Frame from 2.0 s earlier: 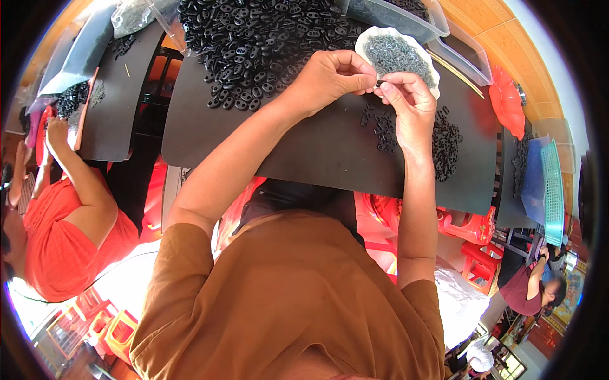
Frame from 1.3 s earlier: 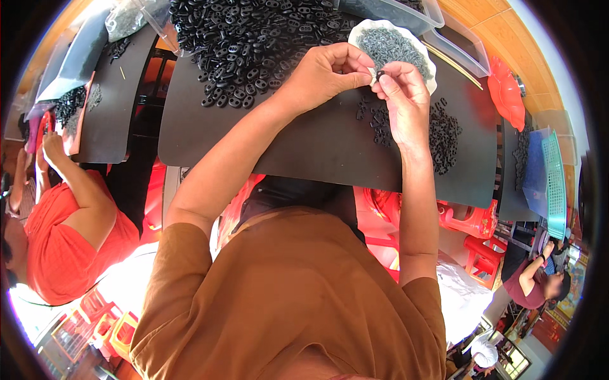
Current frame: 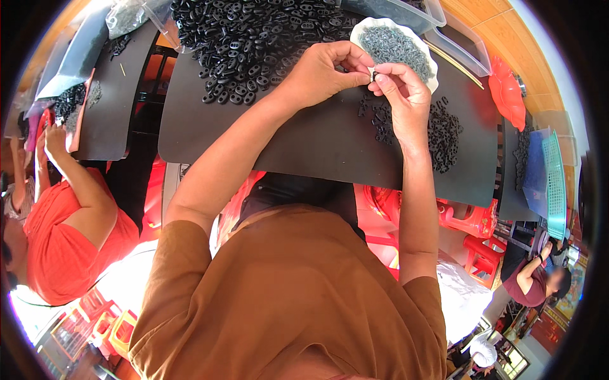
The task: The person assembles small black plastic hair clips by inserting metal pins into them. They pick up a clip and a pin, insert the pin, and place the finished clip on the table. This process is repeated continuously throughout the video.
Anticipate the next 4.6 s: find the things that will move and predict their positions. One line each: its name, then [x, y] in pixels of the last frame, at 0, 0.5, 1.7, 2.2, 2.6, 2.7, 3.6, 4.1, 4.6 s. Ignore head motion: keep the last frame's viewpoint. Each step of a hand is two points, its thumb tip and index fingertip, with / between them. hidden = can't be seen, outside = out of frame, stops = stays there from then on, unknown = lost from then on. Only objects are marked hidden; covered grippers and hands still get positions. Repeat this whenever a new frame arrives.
small black plastic clip insert: [375, 75] [372, 76] [371, 74] [353, 78] [349, 79] [350, 79] [334, 89] [333, 92] [332, 94]
black oval plastic clip body: hidden hidden hidden [310, 82] [316, 81] [317, 81] [329, 78] [329, 79] [330, 87]
left hand: [367, 78]/[369, 67] [367, 80]/[368, 70] [360, 70]/[362, 64] [310, 87]/[312, 70] [313, 76]/[317, 66] [314, 72]/[318, 61] [324, 83]/[329, 76] [321, 84]/[327, 79] [323, 89]/[325, 85]
right hand: [378, 75]/[376, 68] [374, 77]/[373, 72] [376, 75]/[375, 70] [358, 81]/[353, 74] [354, 82]/[350, 75] [355, 81]/[351, 75] [339, 89]/[339, 87] [338, 91]/[338, 89] [336, 93]/[336, 90]

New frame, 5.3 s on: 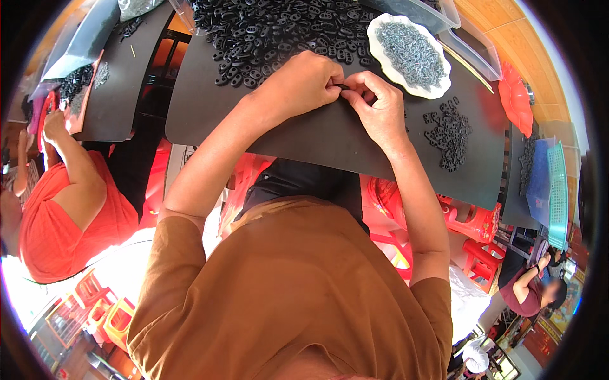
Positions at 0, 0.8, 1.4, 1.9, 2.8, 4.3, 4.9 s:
left hand: [334, 87]/[337, 80] [336, 93]/[341, 86] [338, 98]/[343, 83] [338, 97]/[342, 86] [337, 97]/[339, 92] [340, 83]/[337, 82] [344, 89]/[344, 87]
right hand: [343, 94]/[347, 82] [349, 98]/[353, 90] [350, 97]/[355, 90] [352, 97]/[355, 90] [349, 102]/[352, 95] [349, 96]/[349, 72] [346, 97]/[349, 79]

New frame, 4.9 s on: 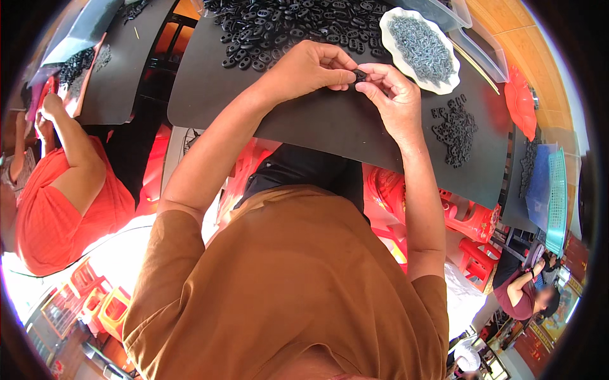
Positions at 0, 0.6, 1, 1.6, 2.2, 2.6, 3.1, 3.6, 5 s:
left hand: [354, 78]/[354, 76] [354, 83]/[351, 86] [353, 83]/[353, 83] [350, 88]/[350, 82] [349, 89]/[347, 84] [350, 88]/[348, 82] [355, 83]/[358, 73] [357, 94]/[364, 76] [356, 91]/[364, 74]
right hand: [356, 86]/[359, 68] [353, 90]/[360, 76] [356, 91]/[359, 77] [360, 91]/[363, 85] [360, 91]/[363, 87] [361, 90]/[362, 84] [365, 81]/[364, 77] [368, 83]/[369, 78] [363, 82]/[367, 84]

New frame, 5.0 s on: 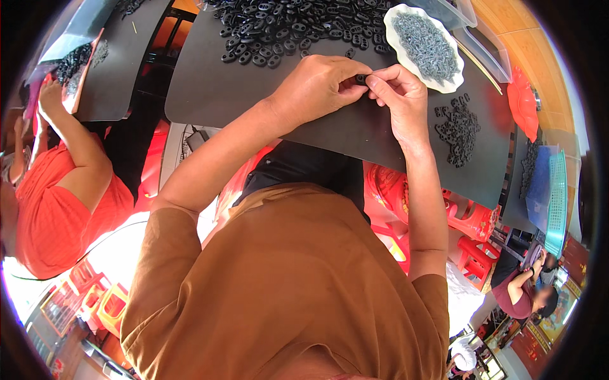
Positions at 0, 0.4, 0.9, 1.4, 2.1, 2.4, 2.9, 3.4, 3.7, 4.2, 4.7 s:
left hand: [360, 88]/[368, 71] [361, 89]/[368, 71] [361, 89]/[367, 70] [352, 83]/[366, 50] [362, 55]/[368, 46] [380, 74]/[391, 66] [378, 82]/[382, 78] [377, 81]/[379, 76] [378, 79]/[380, 73] [378, 76]/[390, 68] [382, 71]/[386, 65]
right hand: [367, 78]/[371, 80] [369, 78]/[372, 80] [369, 78]/[372, 77] outside [436, 51]/[438, 49] [439, 72]/[442, 68] [428, 66]/[426, 57] [427, 65]/[427, 63] [429, 65]/[432, 65] [433, 65]/[431, 58] [429, 64]/[429, 59]

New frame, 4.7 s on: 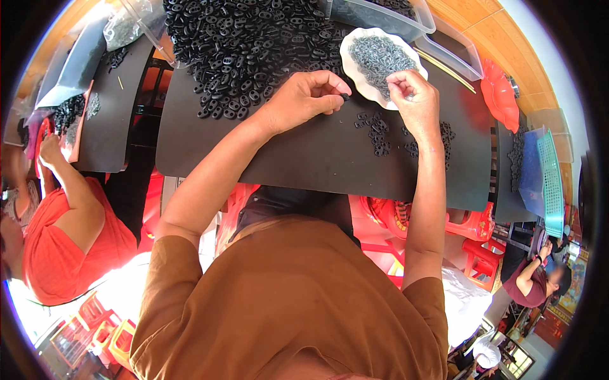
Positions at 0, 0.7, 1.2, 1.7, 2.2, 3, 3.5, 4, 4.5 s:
small silver metal pin: [389, 83] [383, 79] [386, 75] [381, 75] [383, 73] [392, 76] [394, 75] [396, 74] [398, 71]
left hand: [342, 104]/[347, 96] [359, 92]/[360, 91] [386, 77]/[383, 76] [380, 76]/[379, 76] [379, 72]/[380, 74] [389, 78]/[387, 77] [388, 74]/[384, 80] [393, 73]/[388, 77] [397, 76]/[393, 76]
right hand: [391, 84]/[390, 79] [388, 79]/[385, 71] [386, 78]/[386, 72] [383, 78]/[385, 74] [382, 77]/[386, 76] [393, 77]/[398, 68] [389, 77]/[390, 73] [396, 73]/[408, 72] [403, 71]/[414, 69]

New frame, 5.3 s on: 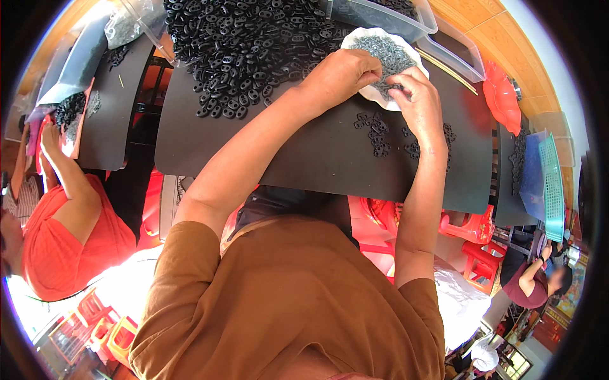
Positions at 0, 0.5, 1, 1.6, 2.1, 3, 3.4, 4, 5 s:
small silver metal pin: hidden hidden [389, 74] [399, 68] [368, 57] hidden hidden hidden hidden
left hand: [376, 78]/[377, 72] [360, 70]/[370, 67] [385, 72]/[385, 74] [374, 69]/[381, 69] [360, 63]/[362, 59] [362, 63]/[361, 60] [358, 70]/[363, 57] [357, 60]/[360, 60] [362, 67]/[359, 67]
right hand: [392, 91]/[391, 83] [396, 83]/[394, 78] [392, 75]/[393, 73] [402, 68]/[402, 66] [371, 58]/[373, 55] [371, 62]/[374, 63] stops

